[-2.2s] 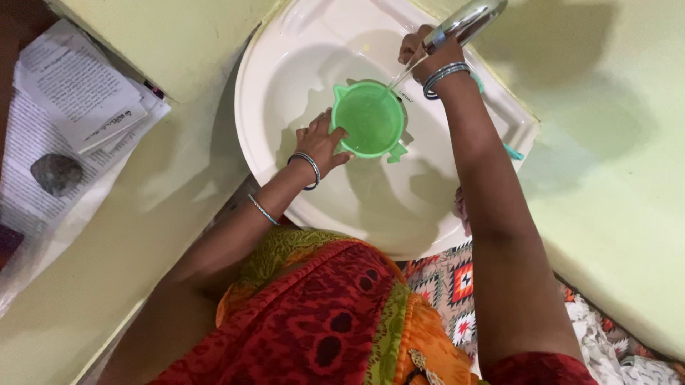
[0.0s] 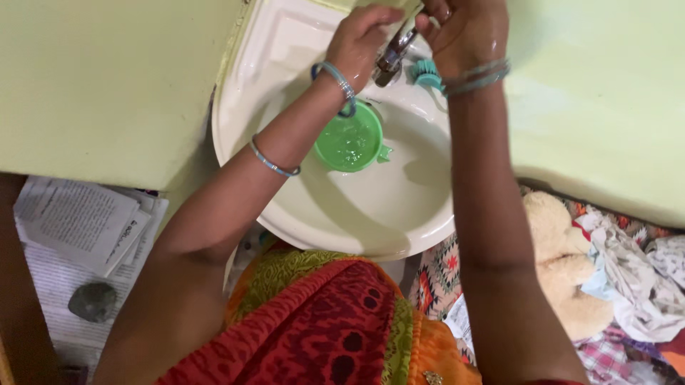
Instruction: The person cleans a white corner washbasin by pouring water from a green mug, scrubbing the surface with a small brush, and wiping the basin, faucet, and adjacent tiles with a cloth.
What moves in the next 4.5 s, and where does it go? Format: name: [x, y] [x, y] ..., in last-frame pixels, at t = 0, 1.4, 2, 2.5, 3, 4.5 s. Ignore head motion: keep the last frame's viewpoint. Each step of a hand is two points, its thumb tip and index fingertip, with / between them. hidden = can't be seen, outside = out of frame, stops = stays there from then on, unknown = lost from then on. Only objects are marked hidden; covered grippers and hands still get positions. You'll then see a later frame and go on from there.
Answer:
green plastic mug: [349, 136] [316, 38] outside outside [326, 10] [290, 29]
left hand: [382, 31]/[394, 24] [311, 99]/[281, 59] [363, 5]/outside outside [321, 13]/outside [285, 17]/[252, 15]

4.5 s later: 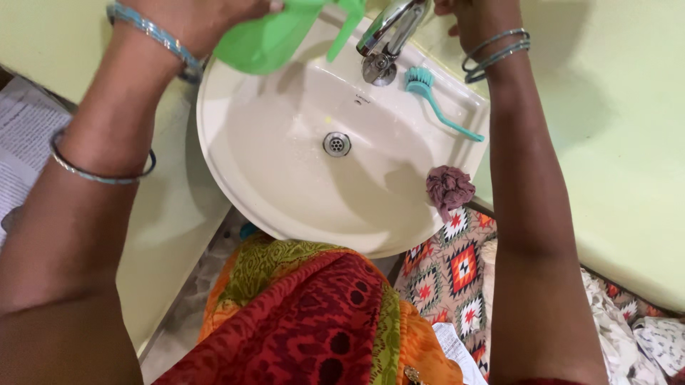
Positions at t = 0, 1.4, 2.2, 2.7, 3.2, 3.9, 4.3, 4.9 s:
green plastic mug: [273, 32] [316, 172] [352, 178] [402, 164] [394, 170] [375, 188] [380, 193] [383, 196]
left hand: [266, 18]/[233, 9] [302, 206]/[291, 180] [339, 208]/[332, 184] [385, 195]/[375, 170] [378, 200]/[370, 176] [360, 216]/[352, 195] [364, 220]/[357, 199] [367, 225]/[362, 203]
right hand: [451, 1]/[441, 6] [398, 158]/[427, 134] [353, 178]/[345, 169] [406, 118]/[408, 129] [468, 93]/[464, 94] [465, 164]/[454, 148] [441, 182]/[438, 169] [425, 186]/[419, 181]

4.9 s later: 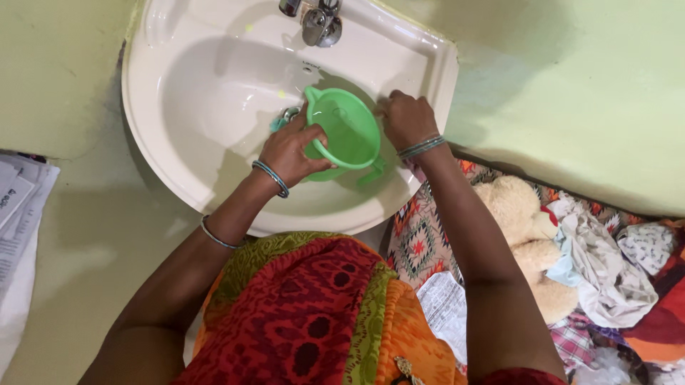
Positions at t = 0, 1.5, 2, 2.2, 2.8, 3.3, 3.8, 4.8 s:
green plastic mug: [341, 133] [294, 128] [265, 120] [245, 119] [223, 93] [169, 59] [167, 74] [178, 69]
left hand: [332, 167]/[320, 144] [289, 165]/[274, 147] [264, 158]/[246, 140] [251, 157]/[230, 139] [223, 137]/[204, 119] [173, 105]/[147, 82] [170, 119]/[145, 96] [181, 114]/[158, 94]
right hand: [390, 114]/[382, 110] [399, 116]/[393, 91] [316, 77]/[348, 25] [287, 90]/[278, 74] [229, 110]/[231, 106] outside [178, 3]/outside outside

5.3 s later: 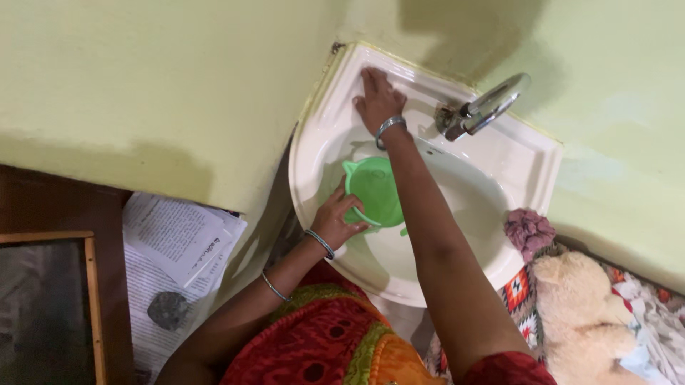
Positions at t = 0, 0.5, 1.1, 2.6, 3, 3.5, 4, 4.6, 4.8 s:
green plastic mug: [375, 192] [379, 185] [390, 176] [396, 196] [401, 191] stops
left hand: [367, 225]/[359, 209] [372, 217]/[361, 203] [390, 211]/[377, 199] [395, 229]/[384, 217] stops
right hand: [354, 101]/[365, 71] [359, 126]/[349, 113] [335, 69]/[344, 44] [396, 197]/[382, 194] [386, 100]/[389, 71] [372, 138]/[359, 114] [370, 144]/[348, 120] [395, 143]/[380, 132] [413, 152]/[404, 145]

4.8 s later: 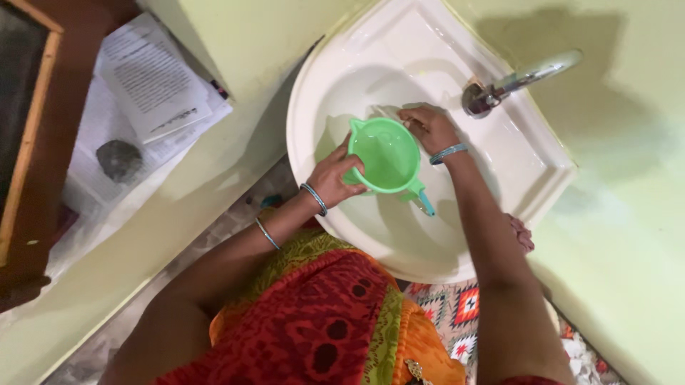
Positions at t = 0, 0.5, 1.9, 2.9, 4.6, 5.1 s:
green plastic mug: [384, 157] [404, 168] [382, 148] [367, 166] [504, 103] [424, 137]
left hand: [366, 188]/[360, 172] [413, 156]/[399, 127] [355, 190]/[347, 164] [337, 206]/[334, 180] [482, 124]/[465, 99] [408, 173]/[390, 145]
right hand: [409, 125]/[403, 116] [448, 114]/[429, 95] [379, 60]/[404, 20] [452, 153]/[502, 135] unknown

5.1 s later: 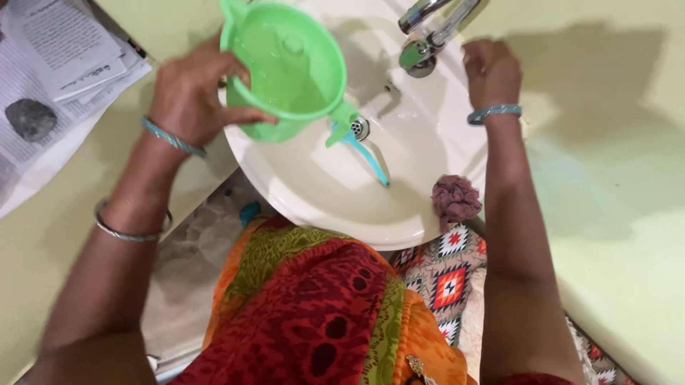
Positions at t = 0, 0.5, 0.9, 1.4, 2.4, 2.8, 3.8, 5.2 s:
green plastic mug: [285, 68] [259, 117] [265, 109] [286, 73] [304, 152] [318, 162] [133, 156] [273, 232]
small teal scrub brush: [364, 155] [364, 155] [364, 155] [372, 117] [356, 82] [337, 126] stops
left hand: [273, 112]/[244, 78] [256, 170]/[226, 144] [262, 161]/[235, 138] [286, 127]/[256, 103] [282, 201]/[265, 174] [306, 195]/[290, 156] [132, 217]/[93, 185] [239, 281]/[231, 241]
right hand: [471, 57]/[467, 47] [378, 98]/[423, 58] [368, 128]/[379, 92] [376, 129]/[368, 112] [368, 94]/[358, 82] [374, 94]/[372, 86] [219, 83]/[268, 68] [373, 203]/[393, 175]

